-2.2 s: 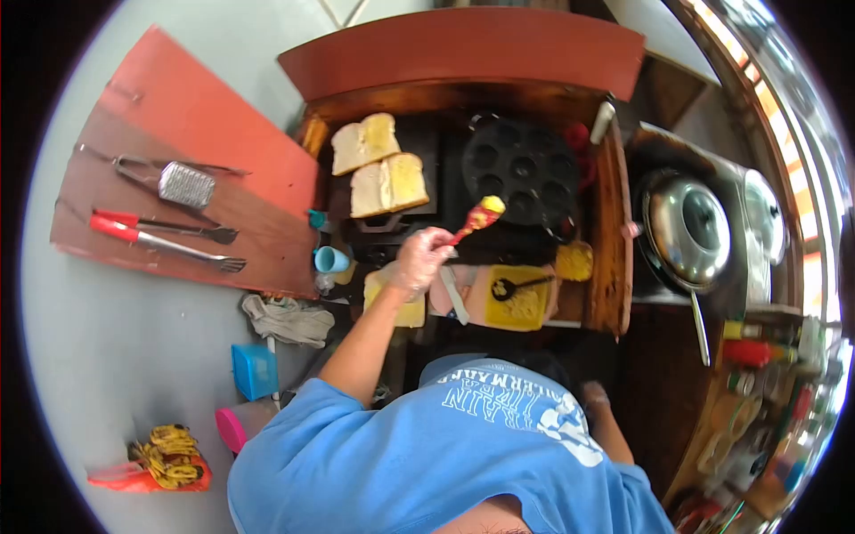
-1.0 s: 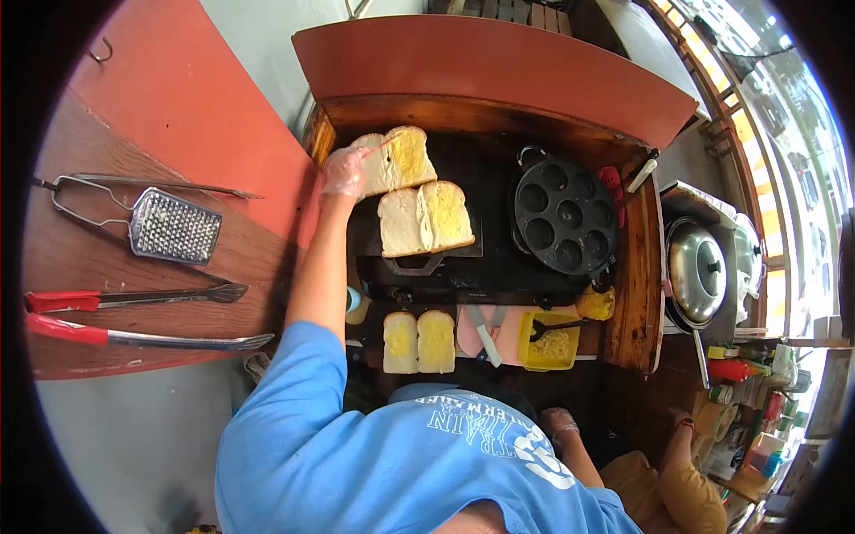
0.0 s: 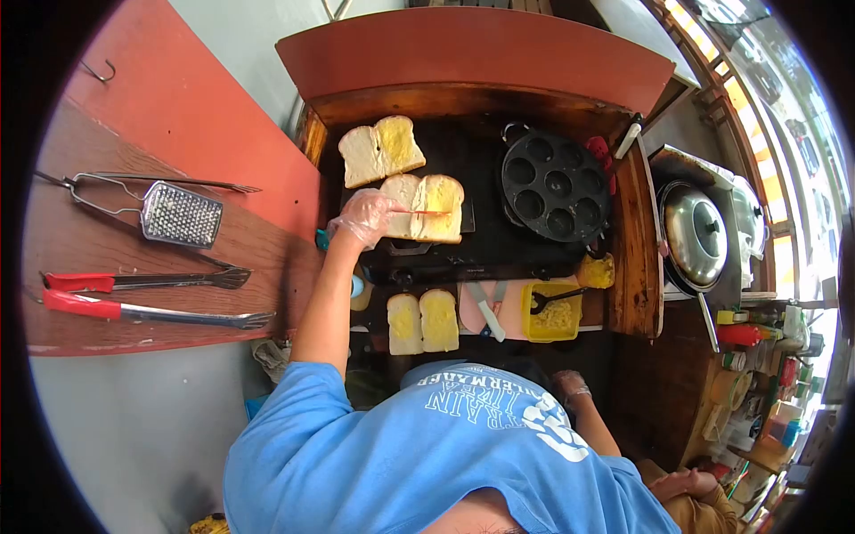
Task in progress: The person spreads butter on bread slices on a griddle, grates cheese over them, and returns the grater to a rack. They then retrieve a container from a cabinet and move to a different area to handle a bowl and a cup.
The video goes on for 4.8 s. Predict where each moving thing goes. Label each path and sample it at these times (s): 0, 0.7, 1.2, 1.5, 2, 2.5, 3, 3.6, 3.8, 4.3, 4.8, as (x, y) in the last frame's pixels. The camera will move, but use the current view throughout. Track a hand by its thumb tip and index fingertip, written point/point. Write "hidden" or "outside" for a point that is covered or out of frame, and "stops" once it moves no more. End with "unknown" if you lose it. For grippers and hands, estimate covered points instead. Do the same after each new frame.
red butter spreader: (422, 212) (416, 186) (417, 195) (435, 224) (408, 219) (436, 247) (520, 259) (590, 270) (588, 276) (402, 343) (388, 319)
left hand: (392, 206)/(400, 202) (393, 189)/(401, 186) (390, 197)/(401, 194) (393, 210)/(413, 208) (385, 213)/(387, 215) (413, 272)/(421, 261) (606, 280)/(602, 280) (590, 276)/(590, 272) (586, 291)/(589, 287) (391, 367)/(393, 354) (368, 343)/(375, 334)
right hand: (558, 380)/(555, 377) (457, 267)/(466, 275) (456, 241)/(455, 248) (458, 238)/(457, 244) (462, 237)/(460, 242) (490, 299)/(487, 307) (588, 367)/(593, 381) (616, 365)/(621, 378) (616, 367)/(623, 379) (553, 373)/(560, 380) (477, 356)/(476, 357)

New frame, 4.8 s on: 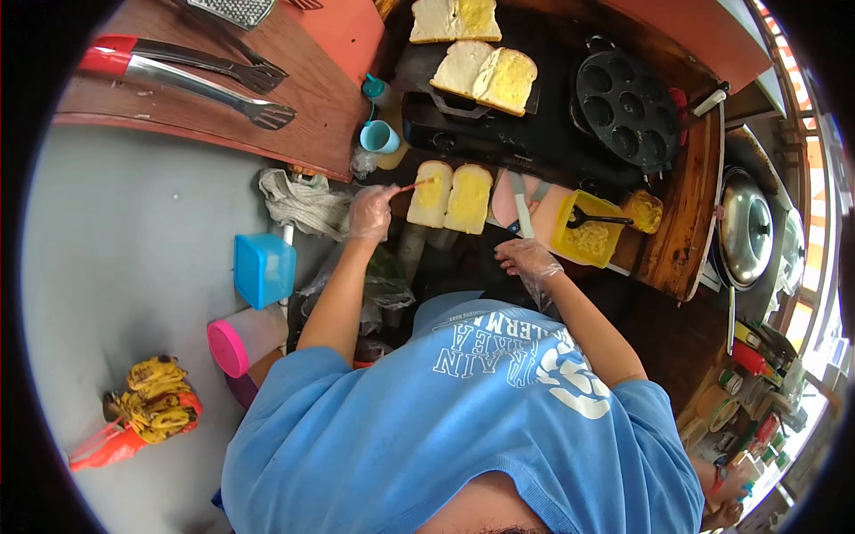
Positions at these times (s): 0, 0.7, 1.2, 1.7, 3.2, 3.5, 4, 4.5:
red butter spreader: (415, 184) (418, 211) (527, 186) (642, 215) (636, 209) stops
yellow plastic food container: (588, 230) (588, 230) (588, 230) (588, 230) (613, 280) (609, 284) (603, 239) (607, 242)
yellow lid with cartoon print: hidden hidden hidden hidden (581, 232) (584, 230) (581, 241) (609, 232)
black spoon: (592, 218) (592, 218) (592, 218) hidden (622, 267) (621, 270) (617, 225) hidden
left hand: (386, 200)/(397, 192) (390, 196)/(395, 199) (498, 199)/(508, 189) (638, 216)/(645, 209) (562, 254)/(562, 252) (570, 257)/(571, 253) (559, 224)/(553, 213) (598, 203)/(591, 192)
right hand: (500, 245)/(497, 248) (482, 230)/(474, 232) (522, 268)/(522, 264) (587, 289)/(586, 280) (624, 304)/(615, 300) (619, 305)/(608, 302) (613, 261)/(603, 260) (604, 261)/(592, 266)

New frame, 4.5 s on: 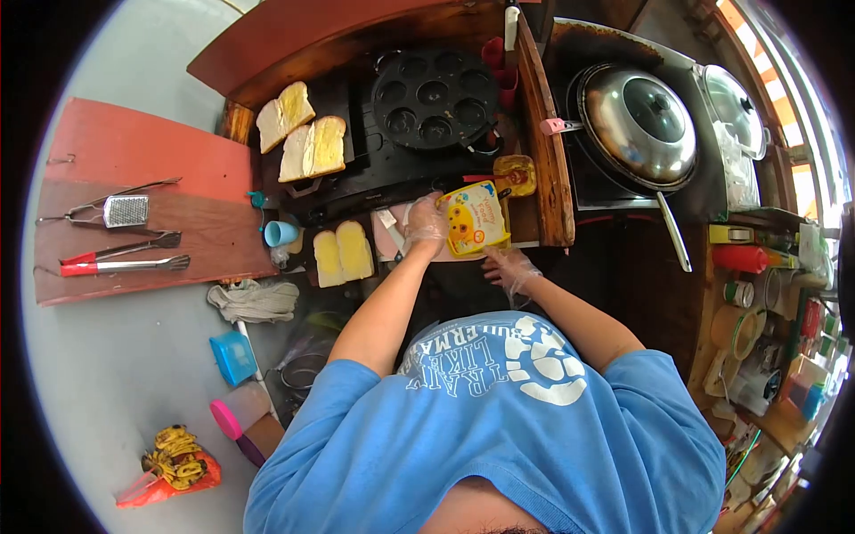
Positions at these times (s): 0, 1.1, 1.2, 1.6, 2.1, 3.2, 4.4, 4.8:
yellow plastic food container: (478, 227) (403, 293) (355, 304) (263, 400) (290, 437) outside outside hidden
yellow lid with cartoon print: (473, 218) (402, 288) (352, 301) (258, 402) (287, 438) outside outside hidden
left hand: (443, 199)/(436, 192) (374, 300)/(377, 310) (324, 313)/(331, 315) (251, 426)/(276, 429) (286, 468)/(312, 464) outside outside outside
right hand: (482, 247)/(485, 256) (429, 288)/(431, 252) (376, 300)/(377, 253) (252, 386)/(250, 375) (272, 420)/(279, 418) outside outside outside

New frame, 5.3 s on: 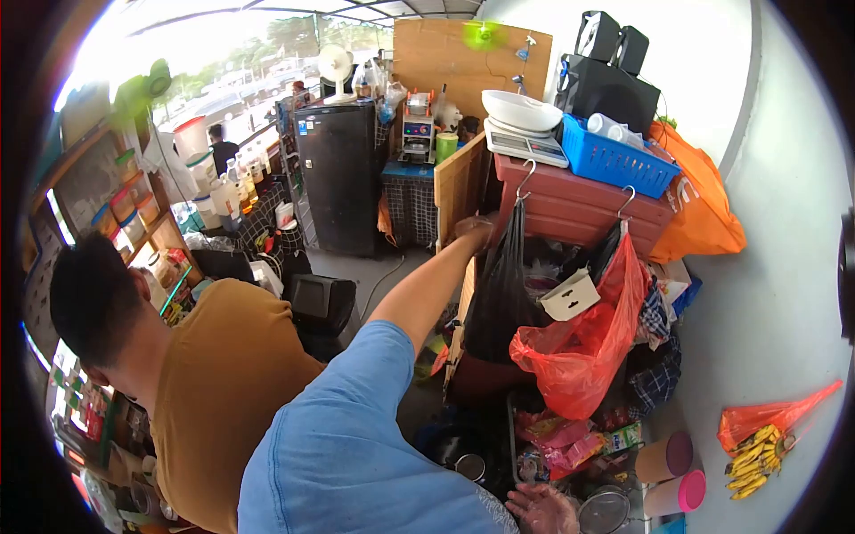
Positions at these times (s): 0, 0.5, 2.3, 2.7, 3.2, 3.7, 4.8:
blue plastic container: outside outside outside outside outside (660, 533) outside
blue plastic lid: outside outside outside outside outside (669, 532) outside
left hand: (491, 221)/(486, 226) (488, 234)/(497, 230) (600, 444)/(619, 415) outside outside (665, 530)/(652, 525) outside
right hand: (554, 488)/(536, 486) (550, 492)/(534, 492) outside outside outside outside outside

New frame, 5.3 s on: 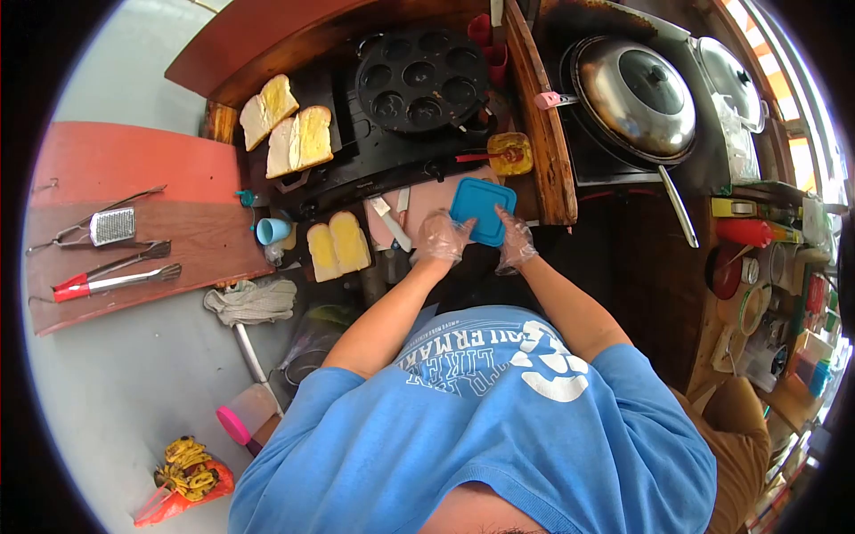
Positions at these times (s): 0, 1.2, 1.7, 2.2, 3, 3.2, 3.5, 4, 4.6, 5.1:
blue plastic container: (481, 216) (495, 214) (491, 207) (473, 199) (468, 204) (470, 195) stops
blue plastic lid: (482, 211) (420, 214) (449, 217) stops
metal hand grater: (114, 227) (114, 227) (114, 227) (110, 224) (94, 197) (227, 171) (490, 247) (528, 251) (330, 141) (298, 120)
block of cheese: hidden (492, 227) (495, 220) (476, 214) (476, 213) (479, 210) (479, 210) (412, 185) (303, 150) (249, 124)
left hand: (478, 221)/(452, 211) (416, 234)/(415, 230) (383, 222)/(371, 213) (113, 231)/(101, 251) (96, 210)/(99, 210) (222, 204)/(222, 206) (460, 246)/(465, 240) (483, 203)/(477, 198) (310, 149)/(299, 132) (263, 124)/(247, 114)
right hand: (497, 206)/(491, 204) (514, 220)/(500, 209) (501, 217)/(490, 208) (477, 213)/(480, 206) (485, 213)/(469, 220) (495, 217)/(480, 237) (501, 248)/(490, 255) (530, 265)/(527, 260) (332, 170)/(329, 165) (300, 138)/(305, 133)

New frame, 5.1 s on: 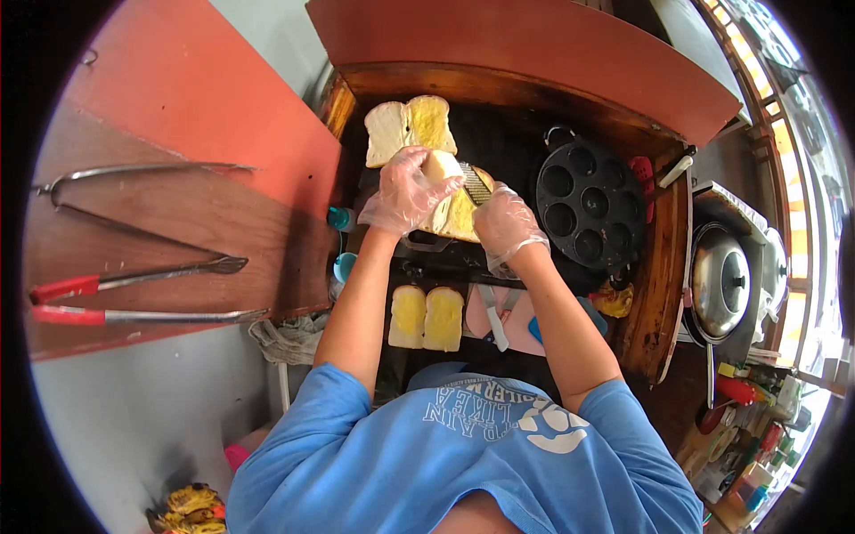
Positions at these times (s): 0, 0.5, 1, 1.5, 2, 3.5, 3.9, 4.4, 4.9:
metal hand grater: (474, 184) (470, 193) (428, 111) (431, 115) (425, 112) (413, 110) (417, 116) (420, 124) (425, 115)
block of cheese: (442, 168) (469, 196) (426, 116) (422, 118) (417, 120) hidden hidden hidden hidden
left hand: (463, 182)/(439, 149) (479, 202)/(473, 170) (432, 123)/(430, 103) (429, 102)/(427, 88) (426, 116)/(415, 104) (405, 100)/(396, 116) (410, 100)/(407, 117) (414, 84)/(410, 95) (416, 91)/(404, 104)
right hand: (483, 218)/(487, 212) (470, 239)/(467, 231) (436, 151)/(436, 151) (427, 147)/(434, 148) (440, 152)/(436, 151) (408, 148)/(415, 148) (419, 160)/(423, 153) (424, 155)/(427, 148) (430, 155)/(430, 154)

